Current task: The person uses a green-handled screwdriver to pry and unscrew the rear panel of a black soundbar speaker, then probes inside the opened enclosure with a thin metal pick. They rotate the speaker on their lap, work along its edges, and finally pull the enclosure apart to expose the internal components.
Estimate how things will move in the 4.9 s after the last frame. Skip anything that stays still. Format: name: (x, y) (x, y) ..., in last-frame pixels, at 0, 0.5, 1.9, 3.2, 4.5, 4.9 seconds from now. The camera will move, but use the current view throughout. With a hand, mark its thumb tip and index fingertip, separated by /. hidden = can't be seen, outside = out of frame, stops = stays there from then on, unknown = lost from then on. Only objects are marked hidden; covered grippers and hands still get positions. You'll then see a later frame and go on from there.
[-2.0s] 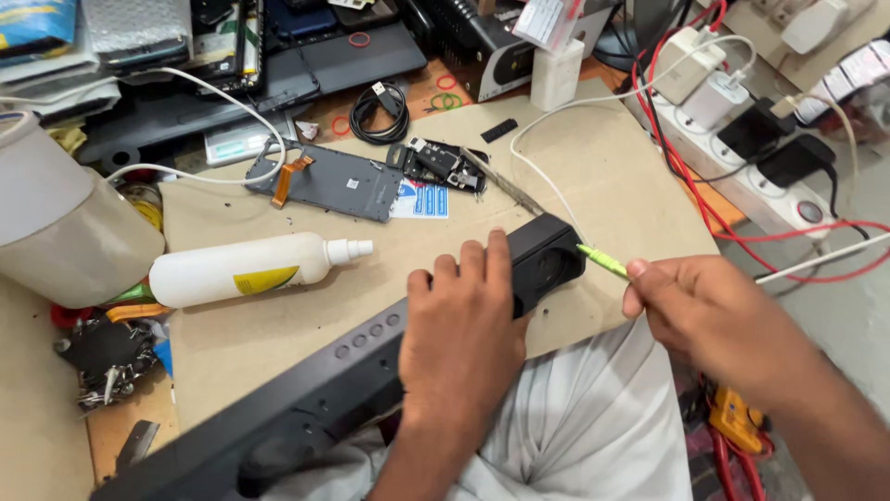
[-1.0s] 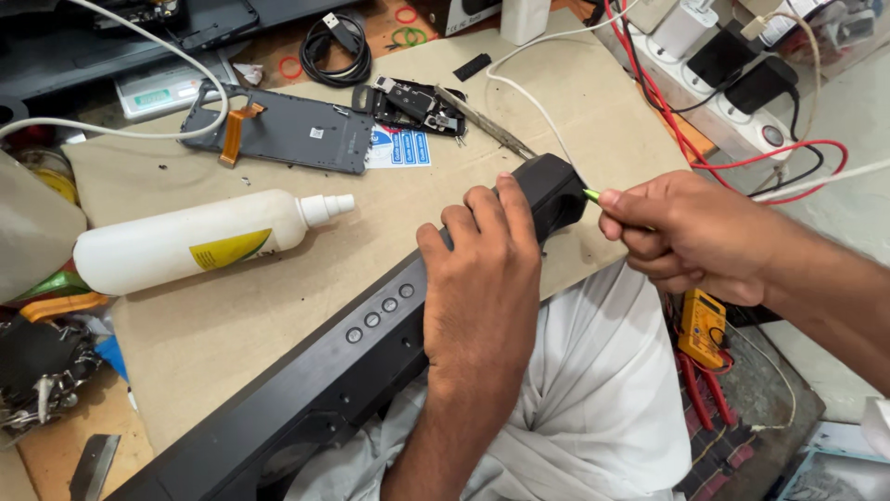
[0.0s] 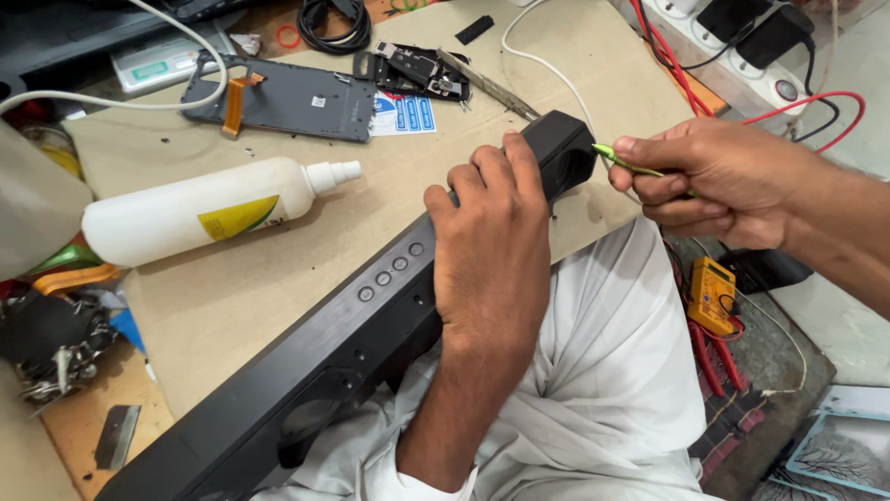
black soundbar speaker: (364, 323) (362, 320) (356, 324) (351, 330) stops
green-handled screwdriver: (633, 164) (621, 158) (649, 167) (614, 163) (625, 168) (607, 157)
left hand: (511, 212)/(499, 134) (505, 222)/(497, 138) stops
right hand: (624, 143)/(629, 186) (619, 178)/(667, 180) (654, 136)/(625, 209) (601, 172)/(612, 177) (609, 177)/(649, 192) (608, 170)/(641, 197)

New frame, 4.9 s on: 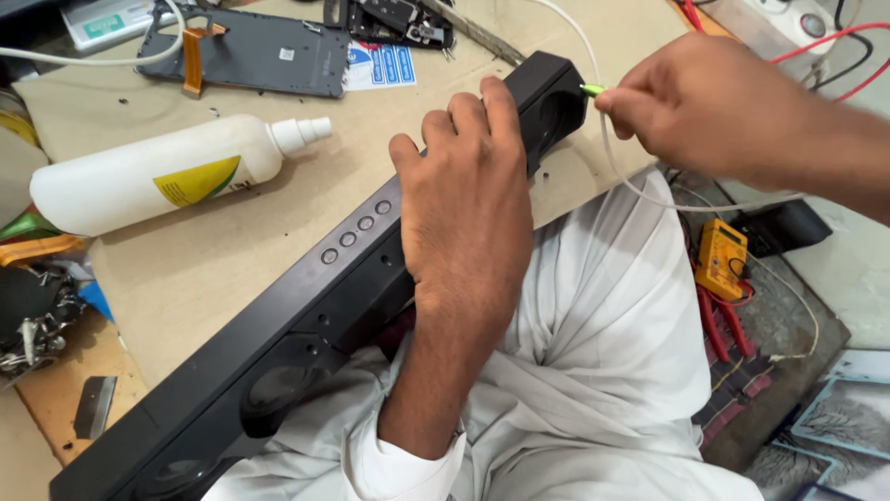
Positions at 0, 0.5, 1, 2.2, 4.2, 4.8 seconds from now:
black soundbar speaker: (334, 287) (333, 289) (331, 289) (332, 293) hidden (401, 235)
green-handled screwdriver: (612, 96) (638, 102) (634, 97) (612, 94) hidden (569, 57)
right hand: (613, 112)/(649, 141) (610, 87)/(611, 104) (613, 76)/(594, 125) (619, 110)/(649, 99) unknown

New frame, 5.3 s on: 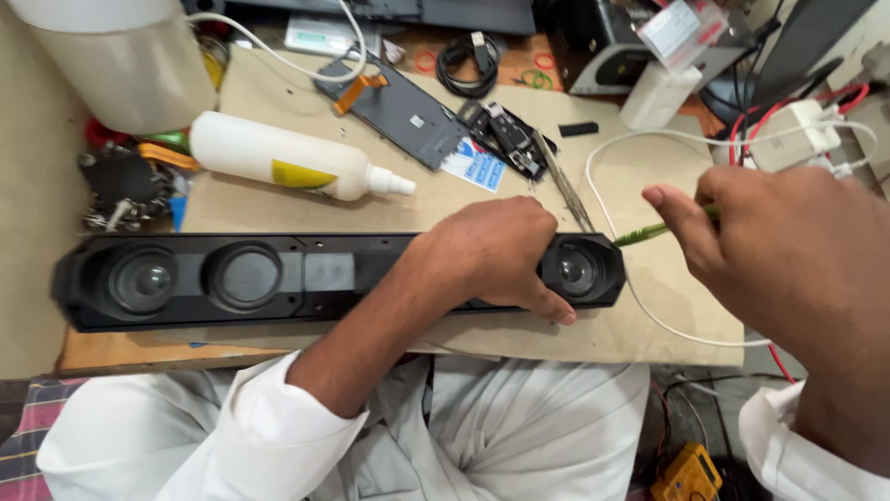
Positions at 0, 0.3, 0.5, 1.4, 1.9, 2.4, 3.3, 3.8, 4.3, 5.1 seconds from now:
black soundbar speaker: (341, 276) (337, 271) (337, 273) (355, 282) (365, 284) (369, 289) (377, 277) (378, 261) (348, 279) (357, 287)
green-handled screwdriver: (656, 228) (664, 200) (685, 215) (684, 203) (675, 211) (668, 217) (617, 236) (636, 211) (655, 221) (785, 346)
left hand: (557, 326)/(518, 264) (634, 249)/(642, 216) (626, 244)/(634, 234) (637, 255)/(648, 251) (600, 227)/(616, 217) (629, 259)/(645, 248) (609, 249)/(608, 242) (609, 236)/(623, 231) (595, 233)/(617, 234) (540, 334)/(586, 232)
right hand: (644, 200)/(704, 221) (647, 163)/(644, 173) (765, 151)/(696, 186) (718, 156)/(685, 176) (721, 157)/(694, 220) (721, 166)/(695, 208) (616, 222)/(641, 209) (630, 218)/(637, 202) (658, 230)/(665, 219) (859, 359)/(809, 347)

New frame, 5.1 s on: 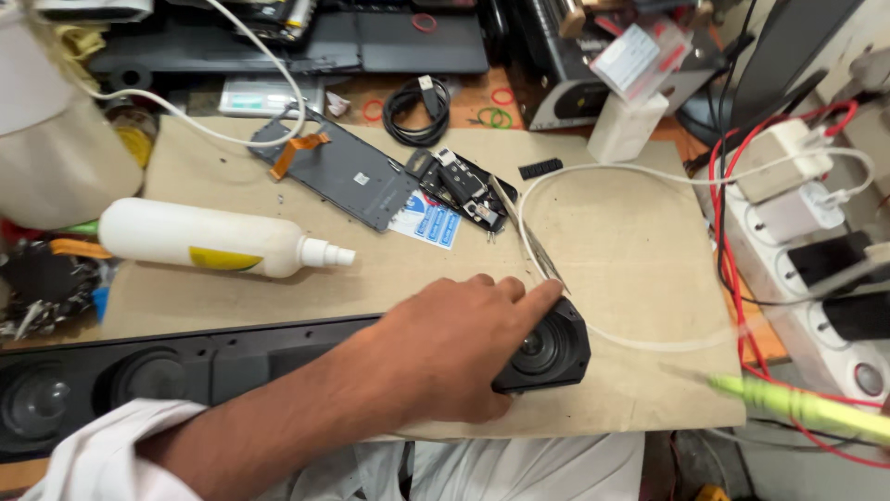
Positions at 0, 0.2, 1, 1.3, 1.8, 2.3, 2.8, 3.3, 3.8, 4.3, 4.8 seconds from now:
black soundbar speaker: (285, 373) (285, 375) (302, 374) (301, 373) (281, 375) (288, 353) (302, 343) (299, 345) (293, 351) (277, 358) (312, 471)
green-handled screwdriver: (786, 401) (707, 452) (650, 444) (627, 441) (645, 375) (652, 359) (649, 362) (635, 366) (634, 367) (658, 363) (617, 271)
left hand: (496, 410)/(544, 287) (488, 397)/(533, 289) (483, 433)/(531, 304) (475, 413)/(532, 300) (493, 399)/(542, 293) (498, 389)/(531, 311) (503, 385)/(537, 308) (498, 384)/(532, 309) (501, 386)/(535, 307) (497, 388)/(533, 306) (517, 481)/(596, 332)
right hand: (872, 420)/(813, 402) (813, 471)/(769, 461) unknown

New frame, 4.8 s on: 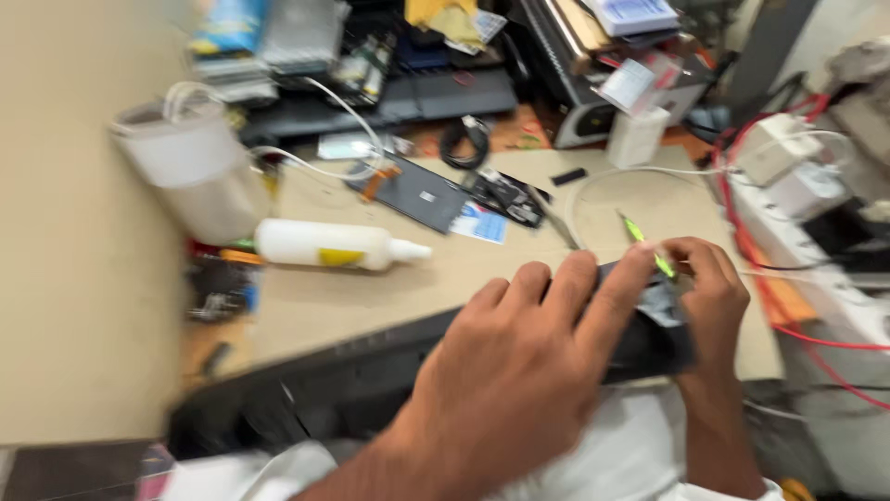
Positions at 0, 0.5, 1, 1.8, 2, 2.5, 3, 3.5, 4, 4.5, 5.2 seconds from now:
black soundbar speaker: (431, 369) (471, 416) (480, 420) (491, 432) (500, 428) (525, 410) (532, 425) (494, 414) (504, 429) stops
green-handled screwdriver: (648, 248) (605, 293) (605, 293) (605, 293) (605, 293) (605, 293) (605, 293) (605, 293) (621, 290) (686, 425) (522, 458)
left hand: (578, 382)/(619, 248) (507, 291)/(361, 226) (515, 498)/(423, 385) (511, 487)/(438, 400) (516, 492)/(441, 399) outside/(459, 405) (459, 374)/(441, 303) (463, 349)/(446, 291) (473, 339)/(475, 274) (459, 310)/(482, 283) (486, 322)/(483, 280)
right hand: (657, 258)/(675, 246) (532, 430)/(474, 385) (514, 421)/(481, 381) (538, 433)/(537, 340) (550, 427)/(550, 338) (550, 447)/(548, 376) (567, 397)/(541, 381) (551, 402)/(540, 367) (629, 323)/(643, 304) (710, 436)/(717, 429) (578, 470)/(600, 438)

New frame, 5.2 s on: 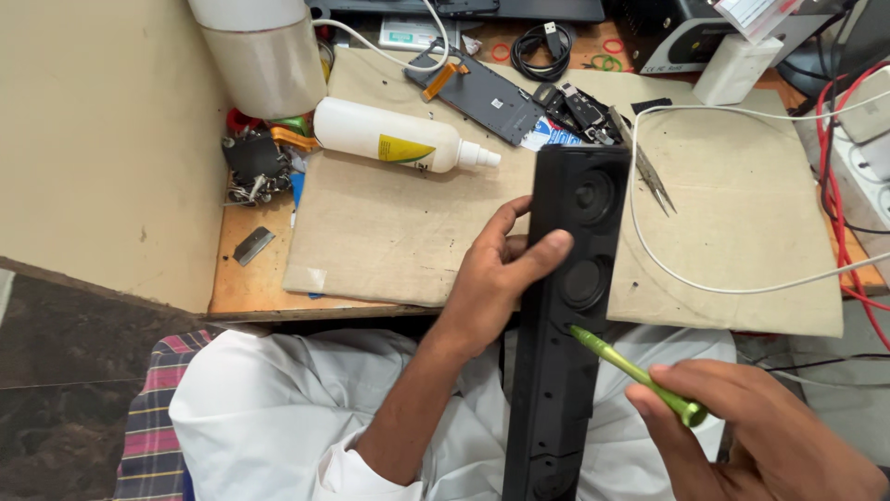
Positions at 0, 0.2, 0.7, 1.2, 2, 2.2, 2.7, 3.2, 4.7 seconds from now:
black soundbar speaker: (553, 355) (558, 355) (554, 363) (550, 349) (556, 342) (557, 342) (549, 340) (553, 337) (554, 333)
green-handled screwdriver: (629, 369) (682, 377) (649, 366) (646, 373) (628, 367) (638, 371) (802, 283) (734, 219) (697, 203)
left hand: (563, 239)/(548, 203) (610, 275)/(569, 231) (611, 276)/(588, 235) (605, 280)/(588, 239) (611, 281)/(588, 240) (613, 283)/(589, 237) (604, 284)/(559, 192) (599, 279)/(563, 194) (596, 284)/(556, 197)
right hand: (642, 399)/(675, 370) (697, 381)/(707, 371) (676, 353)/(669, 410) (651, 400)/(649, 380) (655, 412)/(649, 368) (667, 407)/(652, 366) (795, 316)/(795, 299) (730, 239)/(730, 214) (703, 236)/(690, 196)

